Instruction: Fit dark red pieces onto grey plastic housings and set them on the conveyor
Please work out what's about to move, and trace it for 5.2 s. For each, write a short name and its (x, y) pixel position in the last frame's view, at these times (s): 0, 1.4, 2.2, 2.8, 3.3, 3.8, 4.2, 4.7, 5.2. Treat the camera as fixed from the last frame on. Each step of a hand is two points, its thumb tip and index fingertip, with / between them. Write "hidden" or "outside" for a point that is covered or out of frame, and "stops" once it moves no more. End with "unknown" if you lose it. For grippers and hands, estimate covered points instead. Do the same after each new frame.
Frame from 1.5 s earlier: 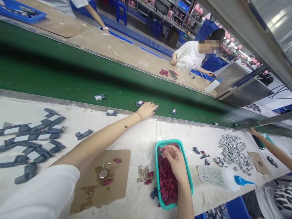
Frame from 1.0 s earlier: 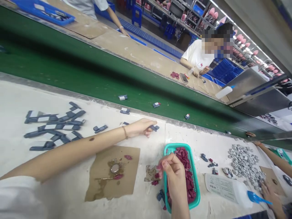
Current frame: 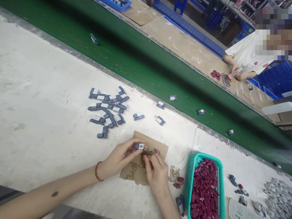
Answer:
grey plastic housing: (139, 147) (142, 161) (150, 173) (204, 118) (210, 118) stops
dark red piece: hidden (148, 163) (159, 176) (207, 119) (214, 120) stops
grey plastic housing: (173, 98) (173, 98) (173, 98) (173, 98) (174, 119) (175, 140) (137, 135) (139, 142) (146, 154)
dark red piece: hidden hidden hidden hidden (209, 176) (172, 173) (148, 160) (144, 159) (157, 161)
left hand: (141, 149)/(144, 145) (144, 165)/(146, 165) (146, 172)/(149, 168) (191, 112)/(191, 111) (218, 132)/(218, 127) (181, 140)/(176, 137) (142, 138)/(142, 133) (143, 143)/(143, 140) (145, 154)/(155, 155)
right hand: (146, 157)/(143, 169) (150, 159)/(146, 165) (159, 171)/(152, 176) (198, 178)/(197, 177) (210, 178)/(208, 178) (174, 176)/(174, 178) (149, 164)/(141, 165) (148, 164)/(140, 165) (159, 162)/(160, 164)

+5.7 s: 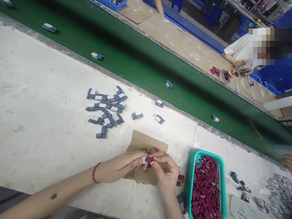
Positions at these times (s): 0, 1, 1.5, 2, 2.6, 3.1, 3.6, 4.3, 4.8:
grey plastic housing: (143, 160) (155, 156) (188, 102) (208, 111) stops
dark red piece: (150, 160) (165, 157) (198, 107) (212, 113) stops
grey plastic housing: (169, 84) (169, 84) (169, 84) (169, 84) (169, 84) (219, 112) (146, 142) (141, 151) (142, 156)
dark red piece: hidden hidden hidden (219, 188) (221, 186) (215, 188) (150, 163) (152, 157) (149, 156)
left hand: (142, 160)/(145, 171) (149, 154)/(151, 151) (175, 99)/(175, 98) (182, 95)/(180, 94) (196, 113)/(196, 110) (205, 111)/(204, 110) (149, 140)/(145, 137) (142, 155)/(143, 152) (142, 158)/(145, 159)
right hand: (154, 162)/(154, 162) (190, 172)/(184, 167) (208, 176)/(204, 175) (218, 187)/(213, 181) (220, 185)/(216, 178) (206, 186)/(205, 184) (152, 162)/(143, 161) (154, 159)/(151, 159) (151, 157)/(150, 157)

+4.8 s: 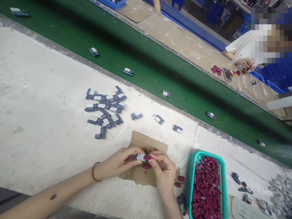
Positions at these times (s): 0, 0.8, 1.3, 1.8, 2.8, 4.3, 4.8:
grey plastic housing: (140, 158) (145, 167) (179, 112) (247, 136) stops
dark red piece: (148, 158) (149, 168) (182, 113) (205, 122) (251, 139) stops
grey plastic housing: (167, 94) (167, 94) (167, 94) (199, 113) (139, 148) (142, 166) (154, 170)
dark red piece: hidden hidden hidden (222, 187) (143, 162) (146, 167) (159, 171)
left hand: (141, 160)/(144, 160) (139, 165)/(146, 163) (171, 112)/(170, 109) (191, 113)/(195, 112) (144, 146)/(144, 137) (147, 161)/(146, 168) (152, 166)/(156, 166)
right hand: (150, 158)/(149, 158) (155, 170)/(150, 168) (199, 172)/(195, 167) (210, 175)/(208, 176) (147, 161)/(140, 164) (148, 164)/(147, 167) (159, 170)/(155, 169)

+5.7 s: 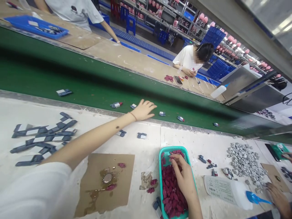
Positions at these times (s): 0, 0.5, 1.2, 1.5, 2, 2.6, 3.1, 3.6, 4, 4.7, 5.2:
grey plastic housing: (162, 114) (154, 119) (80, 161) (84, 161) (84, 173) (86, 179) (130, 120) (153, 111) stops
dark red piece: hidden (167, 164) (92, 177) (94, 177) (97, 172) (90, 176) (136, 120) (157, 112) stops
grey plastic housing: (134, 106) (134, 106) (134, 106) (134, 106) (134, 106) (134, 106) (134, 106) (134, 106) (125, 119) (99, 155) (91, 167)
dark red piece: hidden hidden hidden hidden hidden hidden hidden hidden (179, 161) (88, 180) (79, 177)
left hand: (153, 115)/(156, 108) (155, 122)/(157, 120) (94, 161)/(96, 159) (94, 163)/(100, 156) (93, 171)/(96, 182) (97, 176)/(94, 190) (133, 122)/(135, 119) (168, 119)/(172, 114) (181, 123)/(182, 119) (99, 156)/(102, 156) (93, 168)/(102, 165)
right hand: (172, 160)/(169, 157) (169, 164)/(164, 165) (104, 176)/(101, 182) (106, 175)/(101, 183) (111, 172)/(108, 174) (103, 178)/(97, 182) (171, 167)/(167, 162) (171, 162)/(168, 163) (178, 160)/(175, 156) (114, 176)/(107, 179) (105, 178)/(96, 181)

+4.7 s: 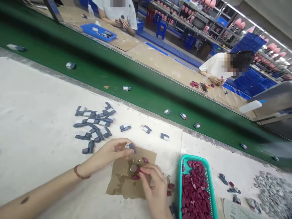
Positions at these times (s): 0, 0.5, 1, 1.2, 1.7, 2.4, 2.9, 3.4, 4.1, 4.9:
grey plastic housing: (132, 148) (130, 159) (132, 166) (129, 169) (130, 171) (159, 141) (181, 130) (202, 120) stops
dark red piece: (139, 171) (128, 165) (134, 163) (130, 163) (130, 167) (165, 143) (186, 132) (204, 123) stops
grey plastic housing: (127, 89) (127, 89) (127, 89) (127, 89) (127, 89) (127, 89) (127, 89) (127, 89) (133, 113) (139, 140)
dark red piece: hidden hidden hidden hidden hidden hidden hidden (199, 171) (201, 172) (140, 167)
left hand: (137, 150)/(136, 150) (130, 159)/(134, 158) (130, 165)/(135, 166) (131, 169)/(134, 171) (132, 175)/(135, 168) (161, 142)/(161, 141) (188, 121)/(191, 120) (203, 135)/(206, 131) (179, 119)/(182, 116) (140, 141)/(141, 136)
right hand: (144, 172)/(139, 172) (135, 170)/(127, 170) (141, 167)/(140, 166) (136, 167)/(135, 166) (138, 171)/(134, 172) (181, 176)/(178, 169) (199, 181)/(192, 174) (199, 175)/(194, 171) (204, 175)/(198, 169) (142, 169)/(137, 168)

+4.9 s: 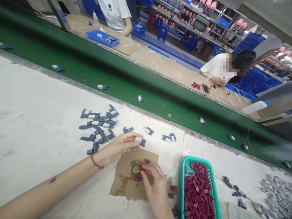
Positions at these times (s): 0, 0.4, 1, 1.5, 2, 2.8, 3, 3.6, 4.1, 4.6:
grey plastic housing: (141, 142) (133, 152) (136, 162) (133, 170) (132, 171) (158, 118) (161, 118) (174, 118) stops
dark red piece: (142, 169) (132, 167) (144, 163) (139, 164) (135, 166) (164, 119) (167, 119) (177, 117) stops
grey plastic housing: (141, 98) (141, 98) (141, 98) (141, 98) (141, 98) (141, 98) (141, 98) (176, 129) (128, 148) (130, 156)
dark red piece: hidden hidden hidden hidden hidden hidden hidden (172, 173) (134, 169) (139, 165)
left hand: (142, 143)/(143, 138) (131, 148)/(133, 144) (134, 163)/(137, 160) (134, 159)/(140, 166) (135, 159)/(139, 170) (161, 120)/(161, 118) (170, 116)/(173, 114) (176, 122)/(177, 129) (132, 150)/(133, 150) (131, 160)/(136, 158)
right hand: (144, 171)/(139, 169) (138, 170)/(131, 172) (147, 167)/(146, 165) (145, 169)/(143, 168) (141, 171)/(136, 171) (191, 175)/(185, 168) (190, 174)/(182, 170) (174, 174)/(171, 175) (136, 167)/(131, 173) (141, 163)/(137, 168)

